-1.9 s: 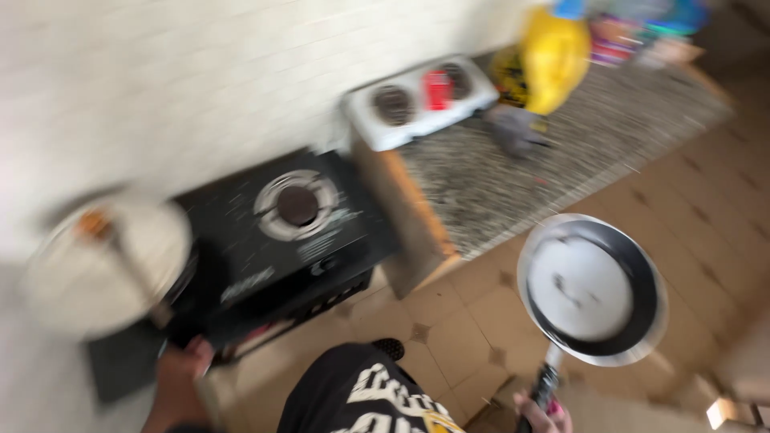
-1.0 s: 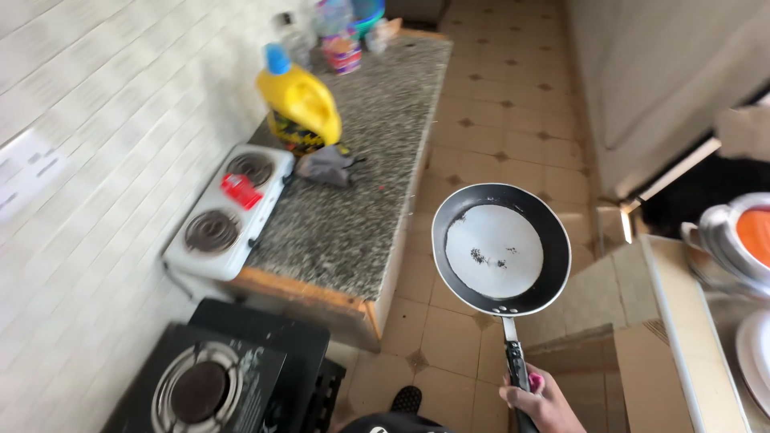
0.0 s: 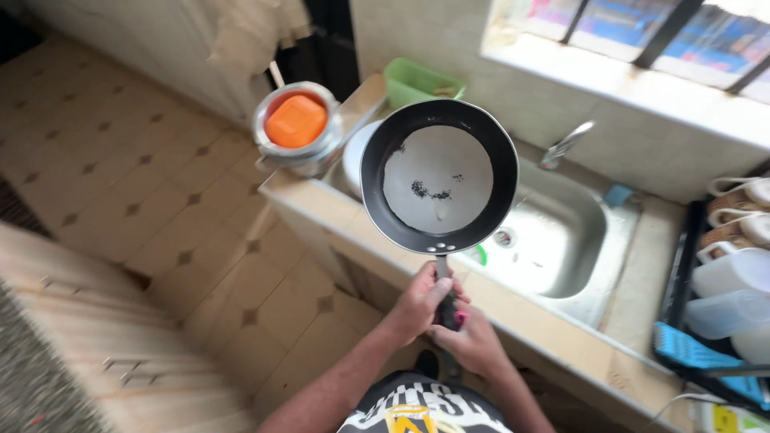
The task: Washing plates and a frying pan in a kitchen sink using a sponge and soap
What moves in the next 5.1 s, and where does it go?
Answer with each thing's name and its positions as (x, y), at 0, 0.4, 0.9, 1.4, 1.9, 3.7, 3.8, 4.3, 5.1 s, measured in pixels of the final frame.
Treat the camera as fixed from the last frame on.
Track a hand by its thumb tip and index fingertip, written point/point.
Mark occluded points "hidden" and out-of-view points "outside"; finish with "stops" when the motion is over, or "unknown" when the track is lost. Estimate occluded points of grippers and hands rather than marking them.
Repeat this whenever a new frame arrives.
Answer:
black frying pan with silver center: (439, 178) (467, 194) (499, 238) (503, 239) (498, 234) (474, 216) (483, 224) (486, 238) (483, 235)
pink scrubbing cloth: (460, 318) (493, 312) (564, 253) (490, 243) (470, 257) (449, 214) (440, 221) (437, 213) (423, 236)
left hand: (449, 282)/(453, 278) (443, 266)/(444, 264) (453, 289)/(456, 287) (449, 286)/(453, 285) (443, 277)/(446, 280) (439, 283)/(436, 296) (446, 293)/(446, 289) (442, 291)/(438, 297) (440, 290)/(439, 301)
right hand: (429, 331)/(439, 330) (474, 305)/(486, 319) (576, 241)/(553, 254) (500, 257)/(497, 252) (473, 269)/(477, 259) (451, 216)/(455, 212) (443, 234)/(440, 233) (437, 217)/(438, 218) (425, 244)/(423, 242)

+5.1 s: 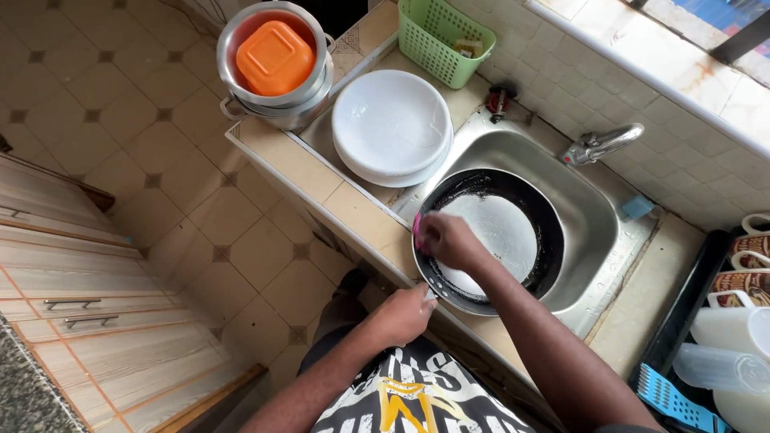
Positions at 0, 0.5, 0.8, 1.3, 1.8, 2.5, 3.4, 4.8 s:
pink scrubbing cloth: (419, 231) (480, 294) (508, 270) (503, 227) (427, 198) (508, 206) (470, 195) (502, 246)
right hand: (419, 240)/(418, 238) (485, 302)/(485, 300) (519, 266)/(515, 262) (522, 220)/(517, 224) (432, 206)/(429, 199) (515, 222)/(512, 220) (468, 203)/(475, 197) (517, 261)/(505, 269)

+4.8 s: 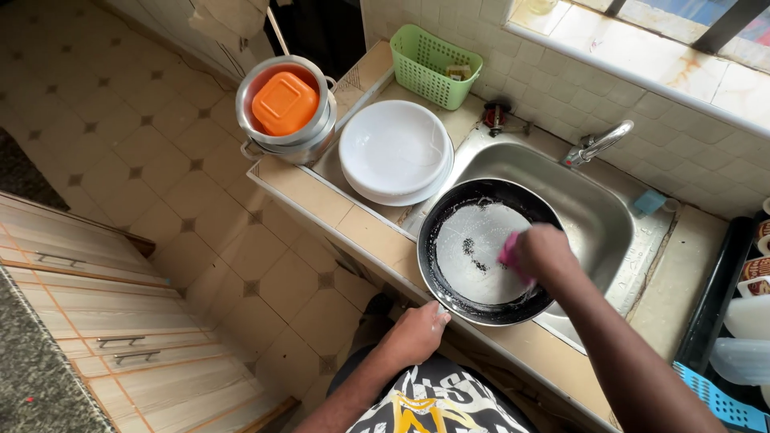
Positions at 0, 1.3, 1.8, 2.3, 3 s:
black frying pan with silver center: (490, 251) (488, 254) (495, 256) (470, 254) (318, 248)
pink scrubbing cloth: (511, 251) (517, 227) (552, 227) (567, 243) (408, 266)
left hand: (447, 315)/(434, 325) (445, 311)/(433, 325) (447, 317)/(427, 330) (424, 318)/(404, 334) (328, 331)/(323, 355)
right hand: (528, 265)/(517, 274) (533, 236)/(531, 236) (571, 232)/(585, 233) (584, 239)/(597, 240) (426, 263)/(420, 257)

